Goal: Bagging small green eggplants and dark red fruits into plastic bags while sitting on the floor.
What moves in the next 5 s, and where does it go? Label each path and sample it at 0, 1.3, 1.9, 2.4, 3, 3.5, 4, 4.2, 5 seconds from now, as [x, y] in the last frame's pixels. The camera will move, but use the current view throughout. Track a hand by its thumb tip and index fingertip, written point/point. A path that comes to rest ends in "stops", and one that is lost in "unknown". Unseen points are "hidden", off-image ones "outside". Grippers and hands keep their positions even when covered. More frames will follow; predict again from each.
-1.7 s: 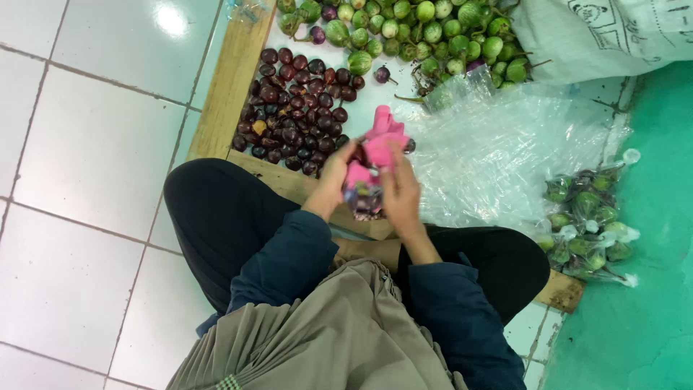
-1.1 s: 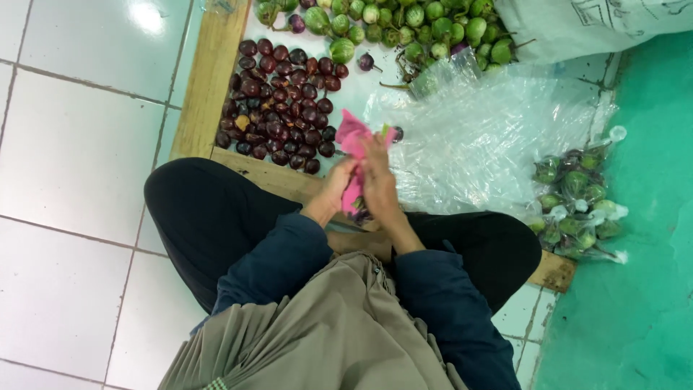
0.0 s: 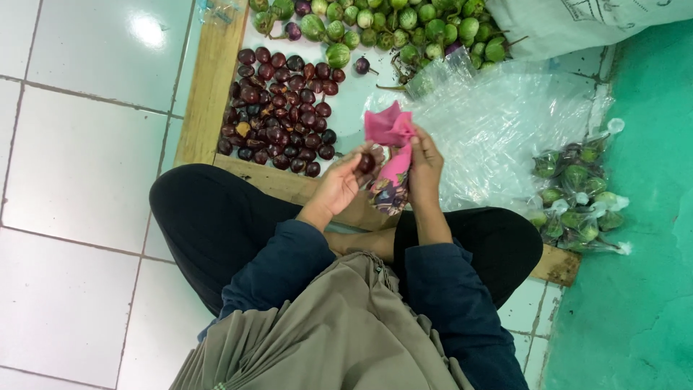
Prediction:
pink patterned cloth: [391, 157] [375, 172] [377, 186] [385, 191] [382, 192] [391, 199] [391, 199] [391, 199] [358, 195]
dark red fruit: [366, 163] hidden hidden [360, 183] [351, 179] [399, 133] [375, 132] [379, 127] [392, 151]
clear plastic bag: [422, 124] [422, 124] [422, 124] [422, 124] [432, 122] [412, 142] [396, 143] [394, 139] [409, 131]
left hand: [362, 155]/[369, 142] [349, 166]/[356, 164] [331, 162]/[341, 167] [369, 185]/[361, 182] [370, 184]/[359, 180] [420, 139]/[417, 126] [395, 138]/[382, 123] [396, 134]/[378, 114] [335, 98]/[340, 89]
right hand: [411, 140]/[408, 125] [337, 185]/[338, 162] [349, 206]/[332, 192] [413, 155]/[404, 145] [483, 101]/[486, 97] [416, 140]/[412, 143] [406, 153]/[404, 141] [407, 150]/[407, 134] [359, 178]/[355, 173]

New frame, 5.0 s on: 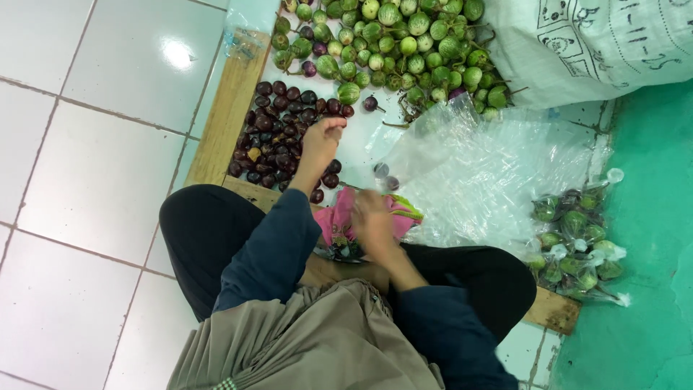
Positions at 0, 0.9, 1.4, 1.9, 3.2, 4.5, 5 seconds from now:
pink patterned cloth: [355, 223] [389, 217] [389, 217] [381, 215] [373, 206] [367, 201] [364, 208]
small green eggplant: hidden hidden hidden [354, 72] hidden [334, 191] [332, 191]
left hand: [339, 130]/[344, 123] [356, 77]/[353, 67] [363, 75]/[359, 71] [364, 82]/[360, 63] [351, 201]/[355, 202] [338, 186]/[336, 177] [344, 190]/[339, 182]
right hand: [356, 207]/[353, 202] [329, 211]/[331, 190] [335, 215]/[336, 194] [329, 209]/[332, 191] [348, 203]/[345, 187] [389, 199]/[387, 188] [351, 205]/[348, 187]

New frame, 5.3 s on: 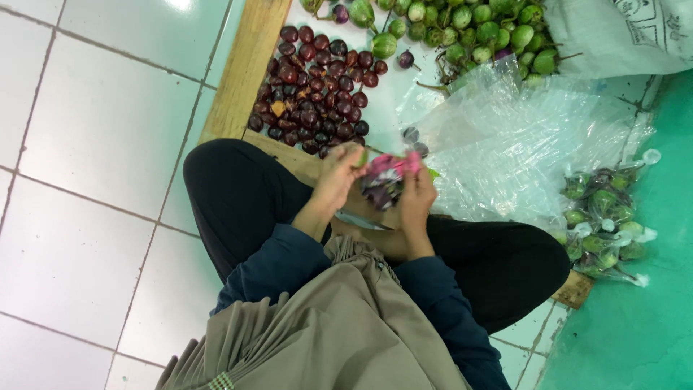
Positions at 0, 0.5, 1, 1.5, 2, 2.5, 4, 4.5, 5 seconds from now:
pink patterned cloth: [390, 178] [401, 179] [416, 182] [427, 185] [432, 183] [408, 185] [409, 181] [397, 183] [401, 179]
clear plastic bag: [437, 132] [437, 132] [437, 132] [454, 136] [445, 137] [450, 132] [444, 129] stops
small green eggplant: [361, 158] [370, 158] [381, 158] [479, 117] [449, 127] [442, 141] [430, 133] stops
small green eggplant with long stem: hidden hidden hidden hidden hidden hidden [452, 87] [394, 129] [391, 150]
left hand: [360, 147]/[361, 146] [387, 158]/[386, 158] [386, 156]/[380, 145] [495, 130]/[482, 104] [466, 127]/[468, 118] [453, 107]/[464, 100] [458, 92]/[448, 80] [397, 130]/[393, 116] [385, 198]/[393, 176]
right hand: [405, 170]/[408, 157] [376, 178]/[376, 155] [430, 163]/[476, 135] [446, 150]/[460, 141] [451, 149]/[454, 143] [365, 172]/[366, 159] [351, 174]/[361, 154] [389, 174]/[395, 154] [388, 173]/[394, 161]

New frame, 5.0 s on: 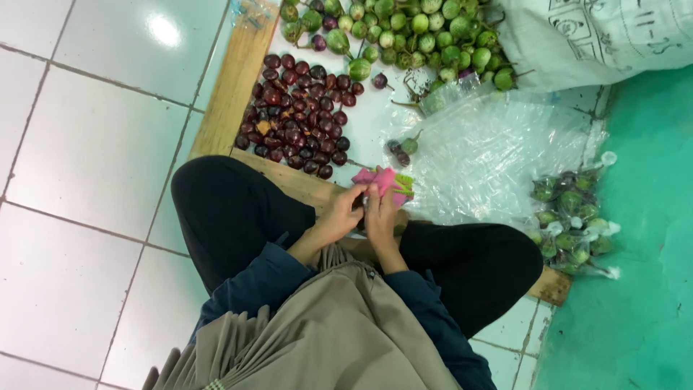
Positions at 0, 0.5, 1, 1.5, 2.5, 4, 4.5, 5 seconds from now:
pink patterned cloth: [383, 187] [376, 190] [388, 188] [381, 188] [401, 201] [380, 204] stops
clear plastic bag: [422, 141] [422, 141] [422, 141] [422, 141] [422, 141] [403, 155] [410, 153] [408, 147]
small green eggplant with long stem: [372, 161] [371, 178] [370, 195] [369, 194] [358, 203] [406, 133] [421, 129] [404, 140]
left hand: [369, 206]/[376, 185] [361, 186]/[365, 174] [365, 188]/[373, 187] [368, 188]/[370, 182] [368, 207]/[365, 193] [411, 134]/[407, 117] [429, 131]/[423, 117] [404, 134]/[419, 118]
right hand: [370, 182]/[376, 171] [371, 188]/[356, 184] [402, 178]/[391, 174] [398, 176]/[386, 173] [410, 191]/[420, 171] [417, 146]/[411, 148] [421, 155]/[409, 156] [423, 150]/[415, 149]

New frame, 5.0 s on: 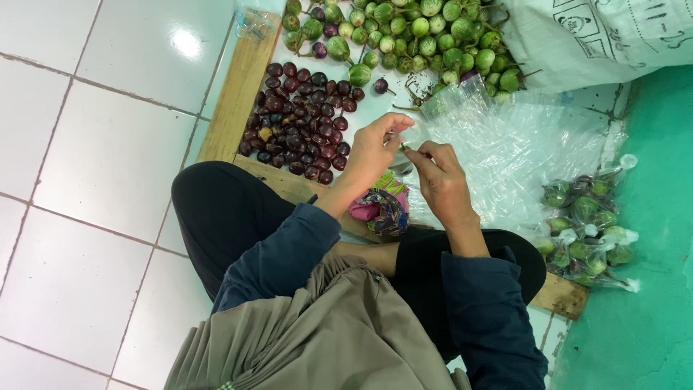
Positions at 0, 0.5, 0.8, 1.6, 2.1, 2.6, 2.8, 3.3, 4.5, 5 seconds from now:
clear plastic bag: [405, 152] [391, 154] [385, 153] [387, 176] [379, 163] [381, 167] [381, 182] [381, 179] [379, 167] [382, 170]
small green eggplant with long stem: [398, 144] [379, 155] [376, 154] hidden hidden hidden hidden hidden hidden hidden
left hand: [399, 138]/[412, 122] [380, 147]/[390, 129] [378, 157]/[376, 120] [398, 183]/[380, 184] [381, 176]/[378, 195] [384, 178]/[377, 195] [381, 195]/[372, 209] [381, 174]/[384, 189] [379, 161]/[388, 177] [378, 169]/[376, 184]
right hand: [416, 155]/[407, 154] [403, 158]/[407, 151] [399, 160]/[404, 158] [405, 160]/[408, 160] [411, 134]/[419, 125] [421, 140]/[428, 136] [433, 138]/[434, 114] [420, 144]/[425, 141] [404, 150]/[407, 125] [432, 128]/[434, 127]

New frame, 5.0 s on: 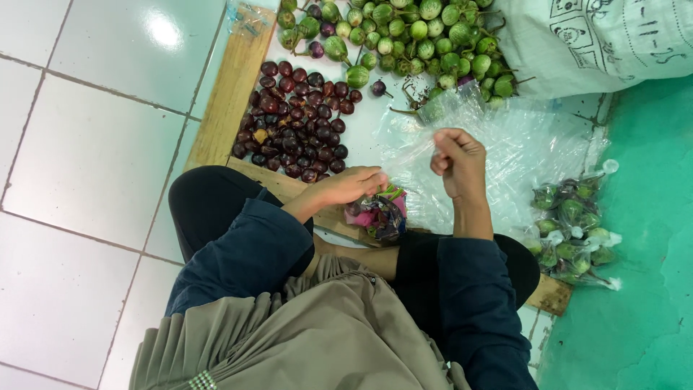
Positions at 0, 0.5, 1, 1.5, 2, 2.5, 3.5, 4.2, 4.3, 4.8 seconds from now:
dark red fruit: hidden hidden hidden [342, 208] [330, 212] [315, 209] [322, 202] [320, 199] [321, 199] [341, 204]
clear plastic bag: [387, 177] [381, 180] [380, 171] [376, 177] [351, 195] [350, 189] [356, 185] [351, 192] [353, 192] [365, 194]
left hand: [384, 176]/[381, 191] [385, 174]/[383, 193] [376, 166]/[380, 184] [379, 167]/[380, 180] [364, 180]/[371, 189] [370, 176]/[367, 189] [364, 171]/[363, 187] [369, 179]/[362, 197] [367, 178]/[363, 193] [377, 188]/[386, 170]
right hand: [439, 136]/[441, 135] [390, 162]/[386, 157] [413, 152]/[416, 132] [415, 145]/[411, 141] [386, 183]/[358, 161] [398, 171]/[390, 161] [406, 168]/[400, 158] [374, 188]/[370, 182] [377, 190]/[377, 197] [384, 170]/[382, 182]

